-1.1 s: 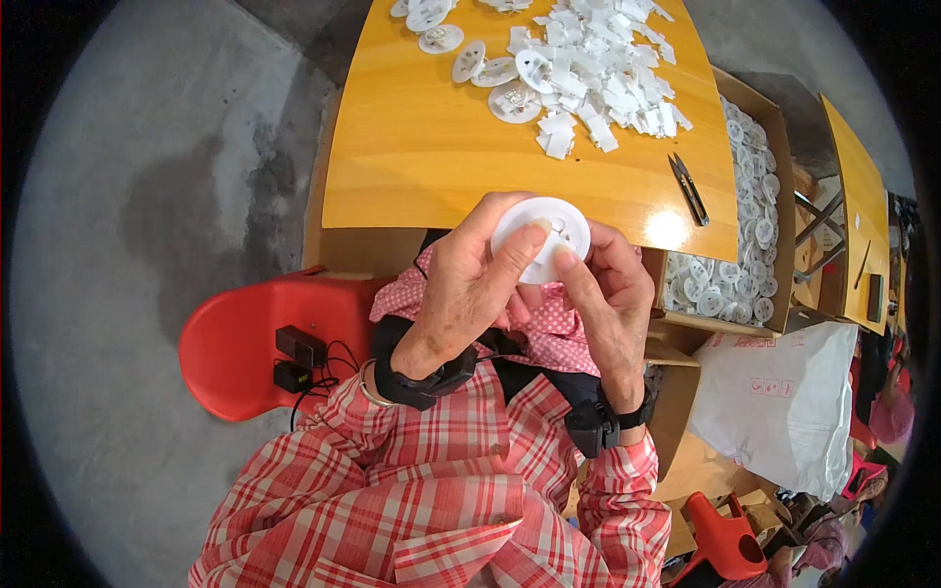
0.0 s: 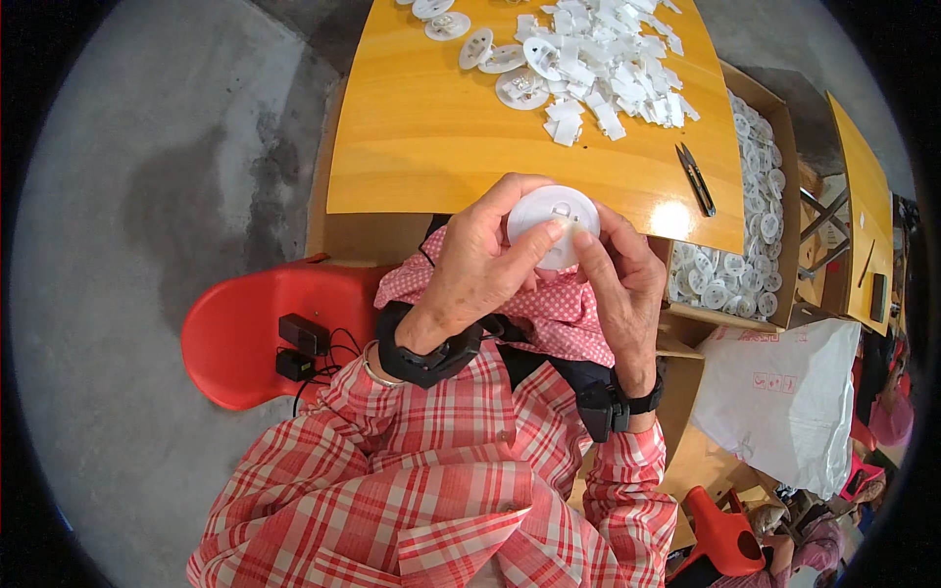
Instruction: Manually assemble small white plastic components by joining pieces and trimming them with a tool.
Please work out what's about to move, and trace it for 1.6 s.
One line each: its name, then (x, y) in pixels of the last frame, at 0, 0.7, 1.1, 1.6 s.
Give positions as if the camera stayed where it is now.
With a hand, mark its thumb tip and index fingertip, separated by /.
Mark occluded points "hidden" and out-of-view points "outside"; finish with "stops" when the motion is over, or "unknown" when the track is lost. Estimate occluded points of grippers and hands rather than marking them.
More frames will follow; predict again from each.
round white plastic disc: (553, 226) (560, 225) (571, 228) (580, 231)
left hand: (559, 230)/(551, 197) (555, 231)/(552, 198) (559, 229)/(558, 195) (574, 239)/(569, 204)
right hand: (581, 239)/(579, 209) (583, 242)/(586, 212) (592, 245)/(589, 215) (607, 243)/(605, 211)

